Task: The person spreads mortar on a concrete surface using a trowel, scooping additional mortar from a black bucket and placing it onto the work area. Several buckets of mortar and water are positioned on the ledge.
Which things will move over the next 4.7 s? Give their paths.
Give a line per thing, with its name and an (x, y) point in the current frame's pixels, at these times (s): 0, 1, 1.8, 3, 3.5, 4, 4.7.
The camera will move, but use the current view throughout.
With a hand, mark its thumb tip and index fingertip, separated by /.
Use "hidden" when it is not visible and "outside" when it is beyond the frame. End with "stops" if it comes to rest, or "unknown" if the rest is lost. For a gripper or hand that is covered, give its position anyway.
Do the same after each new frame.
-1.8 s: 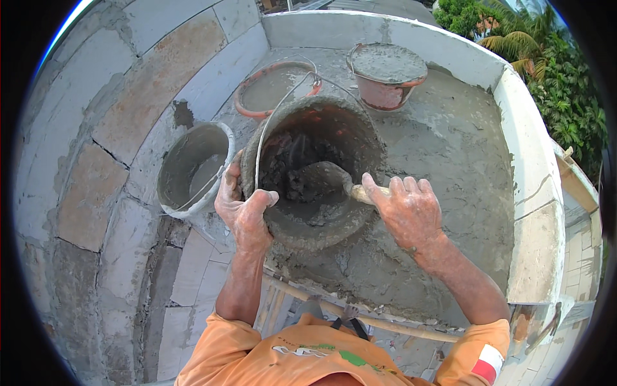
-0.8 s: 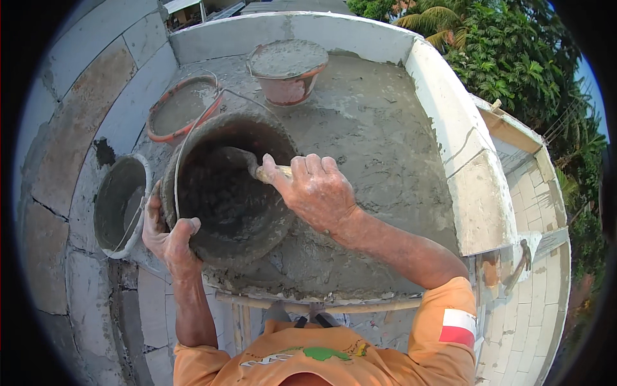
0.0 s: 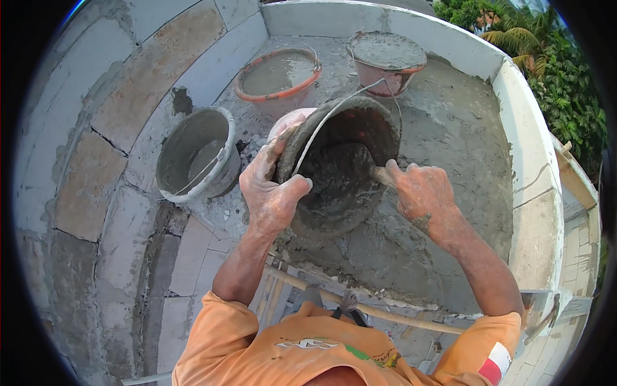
mortar-coated bucket with wire handle: (334, 164) (298, 144) (288, 153) (303, 163) (306, 156) (320, 157) (347, 151)
trowel with wooden handle: (369, 168) (403, 194) (513, 214) (491, 289) (504, 242) (457, 212) (379, 162)
left hand: (302, 181)/(294, 129) (239, 158)/(225, 126) (223, 167)/(207, 140) (235, 165)/(227, 135) (238, 161)/(227, 129) (261, 170)/(250, 129) (318, 170)/(313, 122)
right hand: (406, 192)/(400, 171) (428, 245)/(435, 209) (514, 233)/(513, 237) (479, 313)/(499, 301) (493, 266)/(511, 254) (456, 243)/(478, 221) (406, 190)/(395, 161)

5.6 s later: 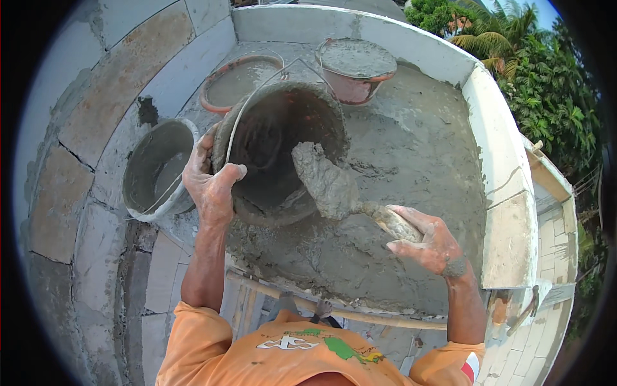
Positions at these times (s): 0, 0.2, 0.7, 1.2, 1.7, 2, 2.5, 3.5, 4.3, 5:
mortar-coated bucket with wire handle: (280, 152) (263, 158) (251, 168) (279, 154) (306, 155) (291, 153) (289, 161) (270, 149) (248, 182) (269, 175)
trowel with wooden handle: (361, 207) (429, 171) (466, 158) (452, 176) (360, 144) (299, 186) (303, 187) (297, 179) (425, 162) (346, 164)
left hand: (239, 168)/(223, 127) (210, 184)/(188, 144) (191, 197)/(171, 153) (226, 170)/(208, 128) (263, 177)/(242, 134) (245, 179)/(223, 137) (253, 189)/(233, 141) (228, 176)/(206, 136) (220, 218)/(194, 175) (249, 217)/(220, 173)
right hand: (393, 248)/(396, 207) (443, 209)/(456, 182) (468, 195)/(476, 171) (463, 200)/(473, 177) (382, 175)/(380, 146) (347, 201)/(336, 175) (344, 203)/(336, 177) (329, 219)/(334, 199) (437, 204)/(455, 170) (384, 198)/(371, 169)

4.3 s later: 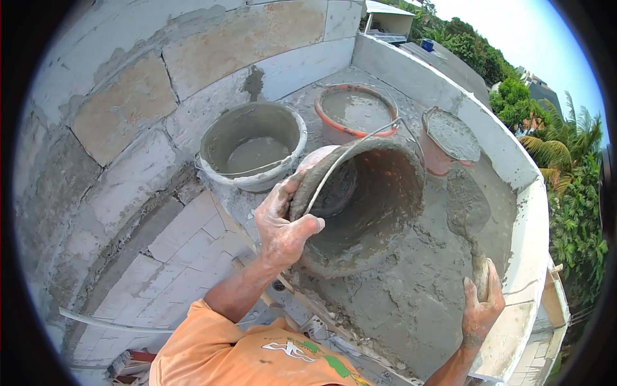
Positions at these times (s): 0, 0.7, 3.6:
mortar-coated bucket with wire handle: (357, 205) (370, 206) (128, 244)
trowel with wooden handle: (474, 245) (419, 223) (481, 242)
left hand: (319, 222)/(307, 174) (337, 232)/(329, 184) (93, 260)/(94, 257)
right hand: (470, 280)/(492, 259) (436, 261)/(437, 235) (484, 250)/(485, 259)

